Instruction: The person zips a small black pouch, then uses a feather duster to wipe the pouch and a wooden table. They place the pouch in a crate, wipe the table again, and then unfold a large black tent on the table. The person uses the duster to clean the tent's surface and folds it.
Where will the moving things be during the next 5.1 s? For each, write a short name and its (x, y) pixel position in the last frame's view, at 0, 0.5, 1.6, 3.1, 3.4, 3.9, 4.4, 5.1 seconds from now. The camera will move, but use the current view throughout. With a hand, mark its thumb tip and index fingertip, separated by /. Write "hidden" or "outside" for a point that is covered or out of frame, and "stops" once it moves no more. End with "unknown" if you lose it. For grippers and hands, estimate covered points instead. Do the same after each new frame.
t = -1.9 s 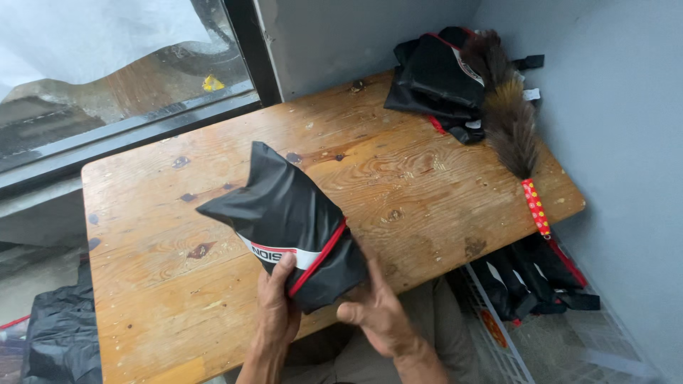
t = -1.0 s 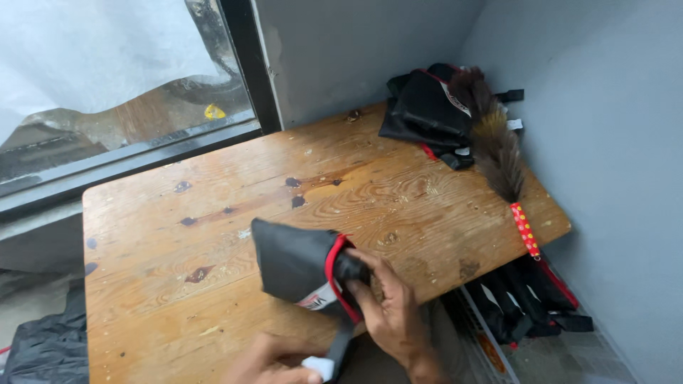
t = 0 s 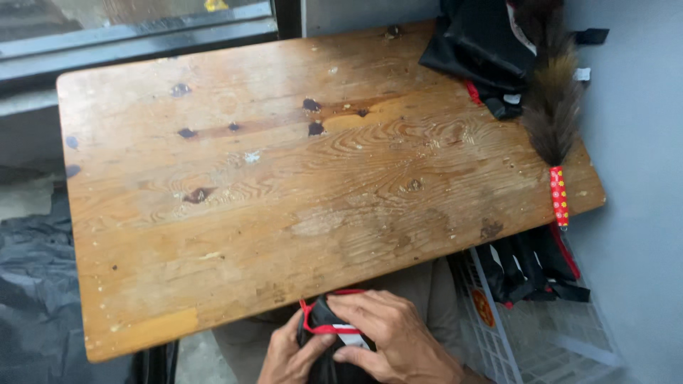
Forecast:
black zippered pouch with red trim: (333, 347) (332, 342) (298, 338) (277, 277) (273, 261) (284, 247) (289, 256) (282, 265)
left hand: (333, 341)/(330, 308) (338, 324)/(330, 304) (291, 319)/(289, 322) (346, 324)/(358, 314) (361, 321)/(350, 283) (320, 243)/(326, 207) (326, 244)/(325, 210) (323, 249)/(322, 222)
right hand: (335, 364)/(329, 311) (338, 359)/(318, 315) (323, 355)/(333, 306) (350, 288)/(343, 251) (343, 275)/(335, 240) (345, 256)/(336, 207) (363, 270)/(376, 247) (311, 316)/(336, 319)

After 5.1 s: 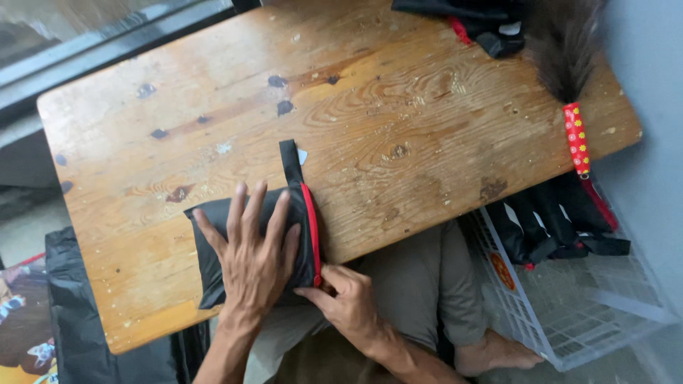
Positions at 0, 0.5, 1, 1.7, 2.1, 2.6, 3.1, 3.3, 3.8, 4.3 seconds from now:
black zippered pouch with red trim: (256, 251) (254, 247) (256, 255) (293, 272) (286, 261) (267, 268) (267, 276) (263, 270) (261, 268) (262, 263)
left hand: (296, 230)/(288, 203) (313, 288)/(319, 276) (310, 296)/(313, 287) (289, 335)/(271, 312) (288, 323)/(271, 303) (295, 318)/(284, 308) (308, 312)/(296, 303) (312, 319)/(302, 302) (315, 311)/(303, 306) (319, 307)/(318, 314)
right hand: (296, 296)/(322, 297) (319, 287)/(325, 280) (325, 297)/(328, 292) (299, 329)/(286, 314) (279, 307)/(277, 307) (273, 325)/(275, 304) (294, 329)/(275, 284) (295, 319)/(287, 272) (331, 277)/(350, 275) (328, 234)/(349, 241)

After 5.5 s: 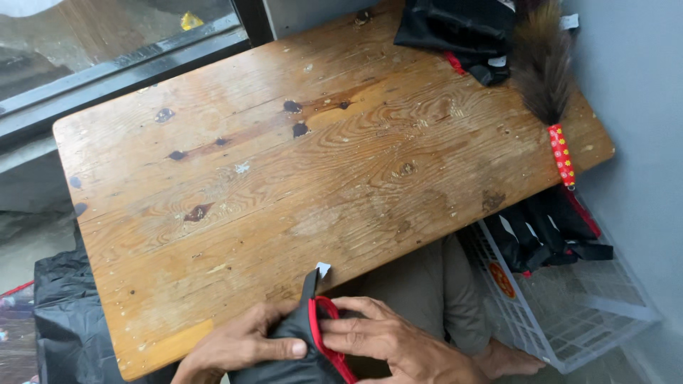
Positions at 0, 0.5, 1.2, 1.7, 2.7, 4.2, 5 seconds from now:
black zippered pouch with red trim: (293, 357) (290, 365) (286, 365) (280, 365) (287, 373) (284, 381) (264, 362)
left hand: (307, 353)/(332, 325) (320, 355)/(334, 336) (318, 350)/(331, 339) outside/(319, 345) outside/(315, 352) (320, 383)/(322, 359) (322, 355)/(319, 264)
right hand: outside/(319, 346) (343, 370)/(329, 346) (339, 360)/(343, 359) (327, 360)/(332, 360) (336, 375)/(337, 350) (340, 379)/(336, 373) outside/(311, 293)

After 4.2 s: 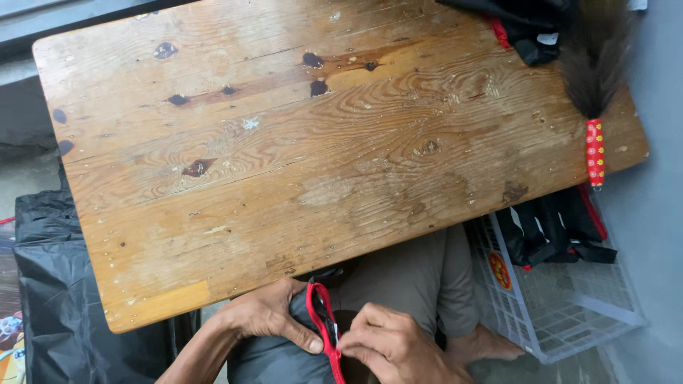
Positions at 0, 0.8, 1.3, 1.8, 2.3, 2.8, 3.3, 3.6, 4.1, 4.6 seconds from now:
black zippered pouch with red trim: (286, 350) (271, 332) (308, 179) (316, 174) (315, 175) (312, 177) (318, 177) (313, 186) (315, 172) (315, 178)
feather duster with red dotted handle: (592, 59) (592, 59) (592, 59) (592, 59) (592, 59) (592, 59) (592, 59) (599, 57) (357, 205) (319, 219)
left hand: (323, 356)/(325, 331) (334, 332)/(334, 236) (356, 281)/(348, 279) (311, 159)/(306, 95) (284, 143)/(277, 92) (329, 163)/(306, 117) (359, 243)/(330, 186) (348, 256)/(333, 225) (344, 257)/(333, 244) (339, 258)/(333, 254)
right hand: (344, 353)/(341, 347) (334, 378)/(322, 265) (393, 163)/(350, 155) (274, 169)/(271, 118) (273, 163)/(270, 128) (314, 141)/(305, 97) (545, 76)/(587, 39) (584, 139)/(601, 144) (430, 202)/(444, 207) (397, 212)/(430, 212)

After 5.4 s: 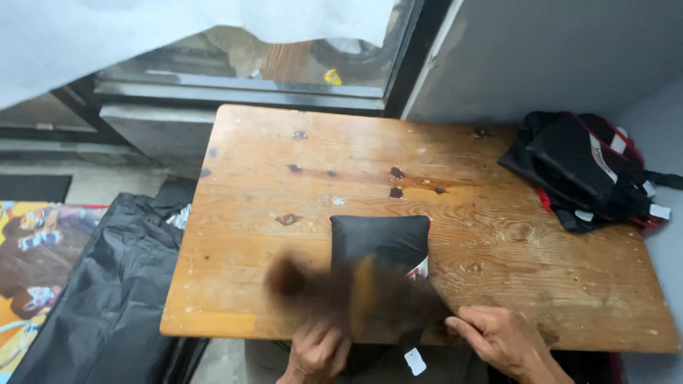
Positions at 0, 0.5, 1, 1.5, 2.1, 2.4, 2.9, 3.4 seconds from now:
black zippered pouch with red trim: (380, 254) (384, 262) (381, 261) (351, 260) (354, 257) (357, 260) (353, 260) (370, 337)
feather duster with red dotted handle: (386, 299) (424, 229) (442, 213) (451, 223) (438, 217) (427, 220) (471, 193) (471, 193)
left hand: (345, 337)/(340, 347) (354, 331)/(359, 322) (342, 261)/(316, 232) (301, 282)/(313, 284) (368, 326)/(369, 300) (367, 324)/(368, 299) (330, 288)/(293, 244) (348, 331)/(344, 318)
right hand: (453, 328)/(477, 342) (464, 282)/(488, 305) (458, 257)/(474, 247) (430, 308)/(394, 287) (466, 278)/(464, 273) (464, 256)/(462, 268) (387, 276)/(417, 247) (408, 355)/(407, 317)

